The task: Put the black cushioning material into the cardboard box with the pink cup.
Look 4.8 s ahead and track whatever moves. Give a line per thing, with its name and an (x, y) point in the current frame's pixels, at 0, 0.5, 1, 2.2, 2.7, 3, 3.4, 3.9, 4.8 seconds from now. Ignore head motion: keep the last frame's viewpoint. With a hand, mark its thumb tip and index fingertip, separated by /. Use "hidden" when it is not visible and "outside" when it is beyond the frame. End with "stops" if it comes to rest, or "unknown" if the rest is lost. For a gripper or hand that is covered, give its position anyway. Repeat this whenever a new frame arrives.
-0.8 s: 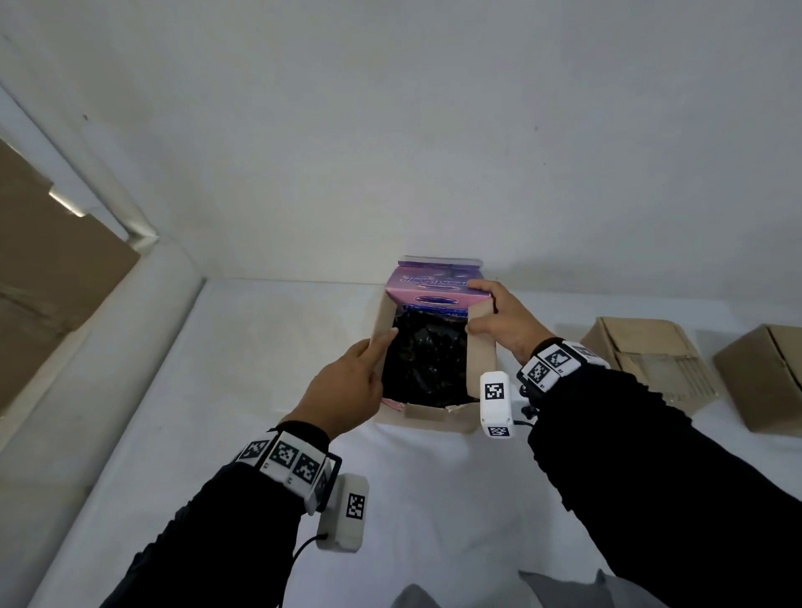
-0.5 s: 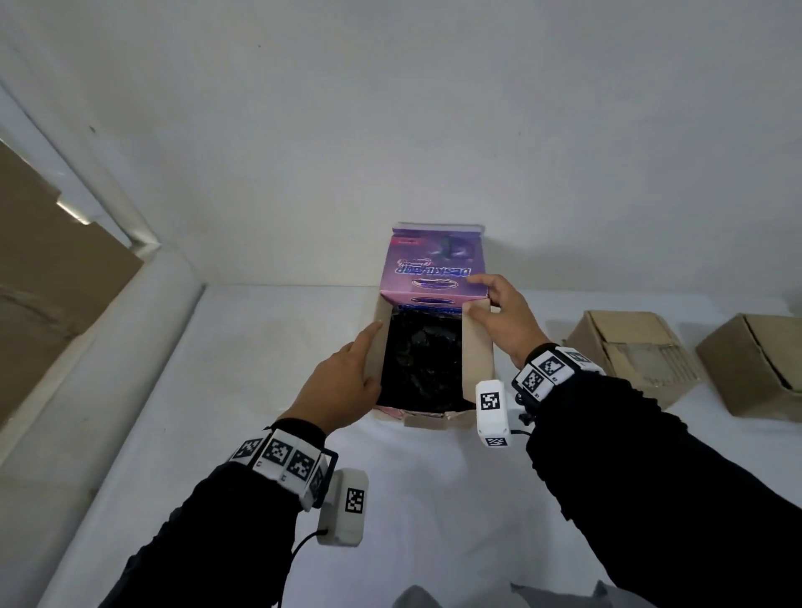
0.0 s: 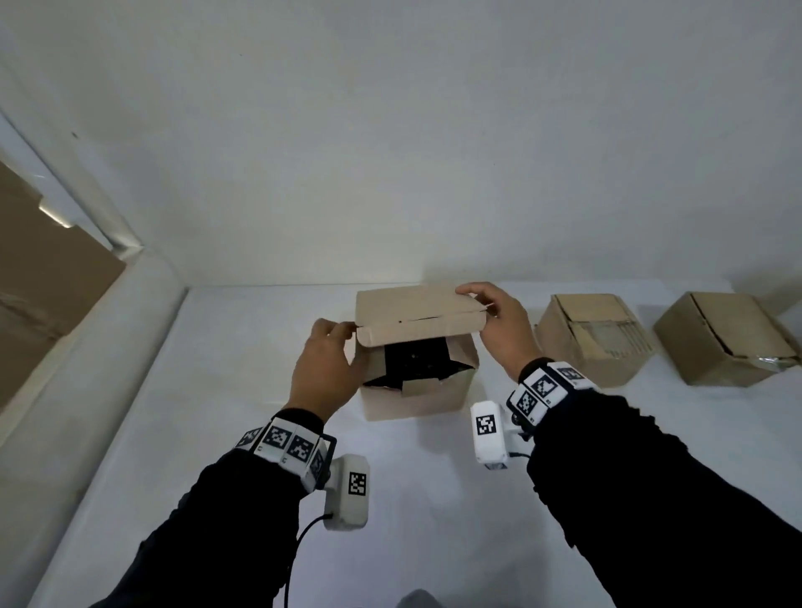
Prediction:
left hand: (360, 344)/(358, 328) (377, 362)/(362, 359) (367, 375)/(363, 376) (389, 380)/(384, 360) (390, 379)/(389, 366) (390, 381)/(390, 366) (396, 388)/(389, 367) (405, 392)/(389, 366) (389, 366)/(378, 351)
right hand: (473, 310)/(457, 295) (479, 348)/(483, 342) (478, 360)/(475, 357) (435, 394)/(437, 392) (433, 389)/(432, 383) (427, 387)/(434, 388) (428, 388)/(437, 384) (435, 390)/(439, 390) (436, 377)/(449, 351)

